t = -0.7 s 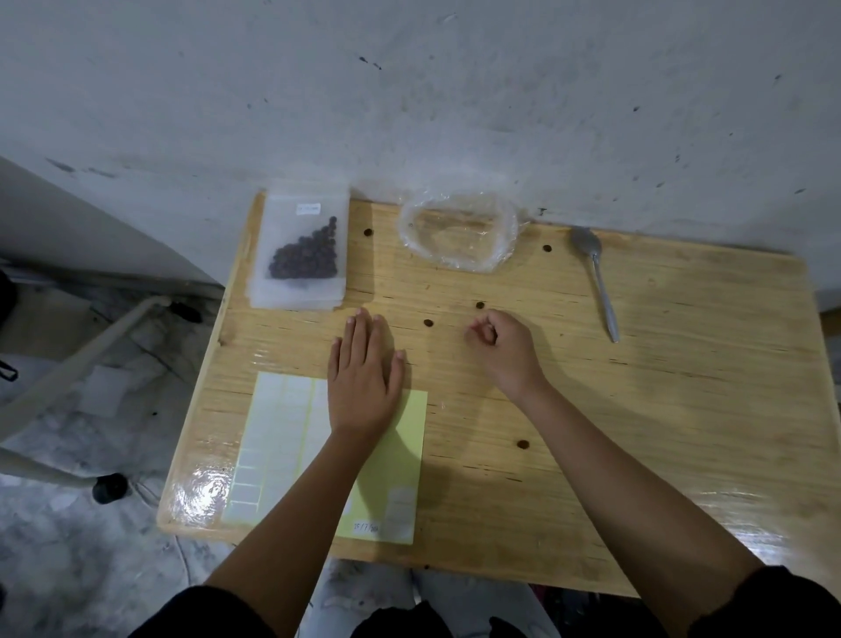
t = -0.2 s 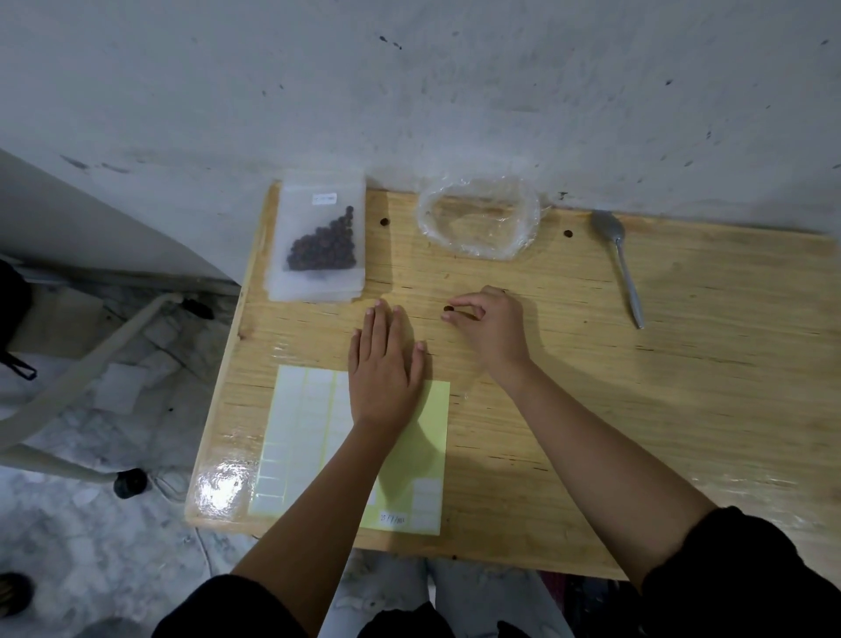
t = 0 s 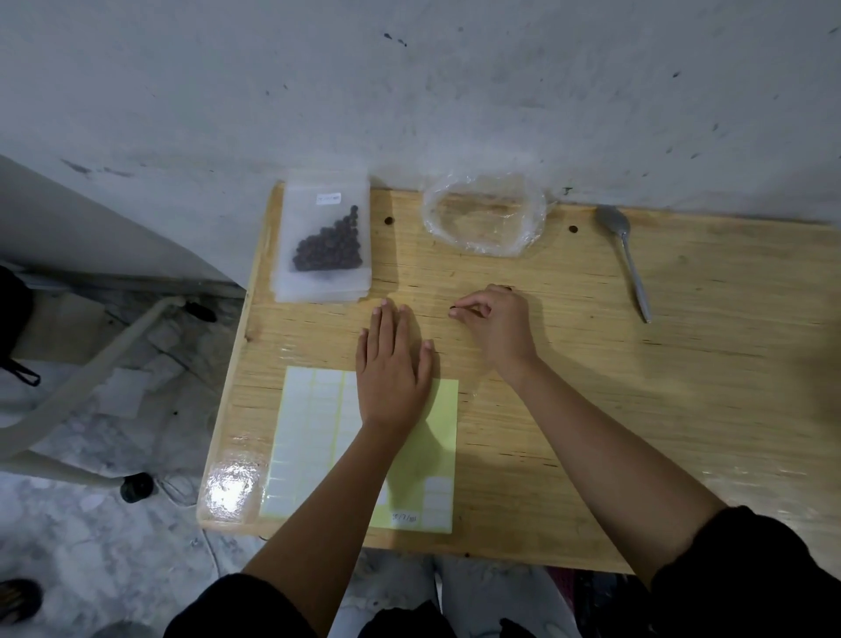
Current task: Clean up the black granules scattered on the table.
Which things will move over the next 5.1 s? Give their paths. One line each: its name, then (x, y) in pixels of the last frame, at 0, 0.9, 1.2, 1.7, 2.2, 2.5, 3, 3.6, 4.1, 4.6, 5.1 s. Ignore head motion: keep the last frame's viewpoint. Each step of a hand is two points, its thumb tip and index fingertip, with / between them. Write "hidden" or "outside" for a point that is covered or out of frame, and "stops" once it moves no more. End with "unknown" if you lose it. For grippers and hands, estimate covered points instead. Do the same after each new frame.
left hand: (424, 342)/(399, 308) (465, 362)/(451, 322) (464, 361)/(453, 323) (464, 362)/(454, 325) (466, 361)/(456, 321) (466, 361)/(456, 323) (459, 340)/(442, 311) (460, 337)/(444, 308) (456, 338)/(441, 308) (452, 337)/(441, 309) (379, 364)/(370, 341)
right hand: (450, 308)/(455, 303) (581, 424)/(577, 432) (553, 442)/(564, 433) (584, 416)/(577, 433) (518, 299)/(519, 307) (499, 293)/(509, 291) (574, 244)/(574, 251) (577, 226)/(578, 224) (574, 233)/(577, 235) (577, 250)/(579, 259) (445, 298)/(450, 305)

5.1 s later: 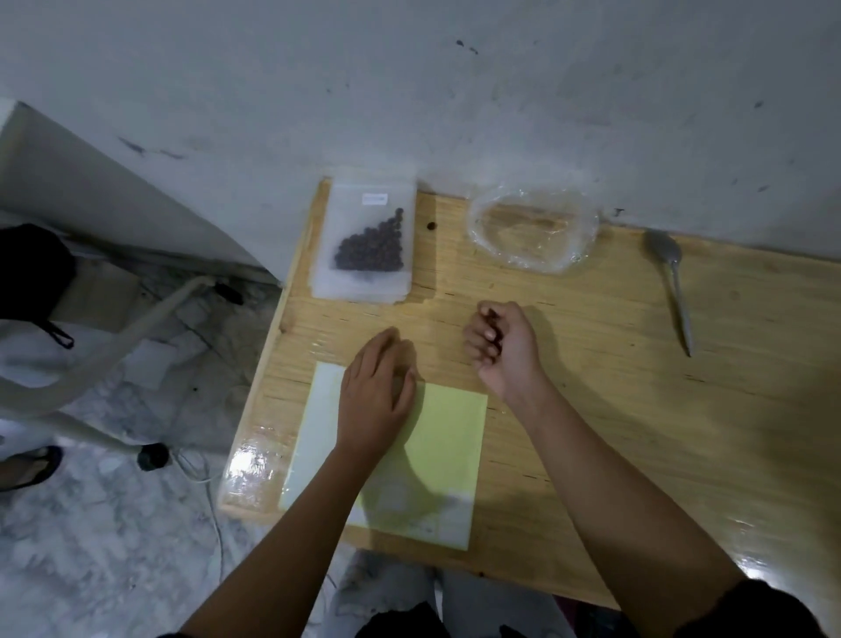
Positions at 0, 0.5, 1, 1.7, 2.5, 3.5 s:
clear plastic bag with rolled rim: (532, 228) (532, 228) (532, 228) (532, 228) (566, 233) outside
left hand: (409, 370)/(402, 345) (399, 363)/(391, 340) (414, 362)/(409, 340) (417, 360)/(414, 341) (522, 210)/(539, 175) outside
right hand: (484, 310)/(490, 319) (459, 233)/(441, 235) (431, 223)/(438, 214) (453, 258)/(452, 265) (695, 307)/(698, 317) outside

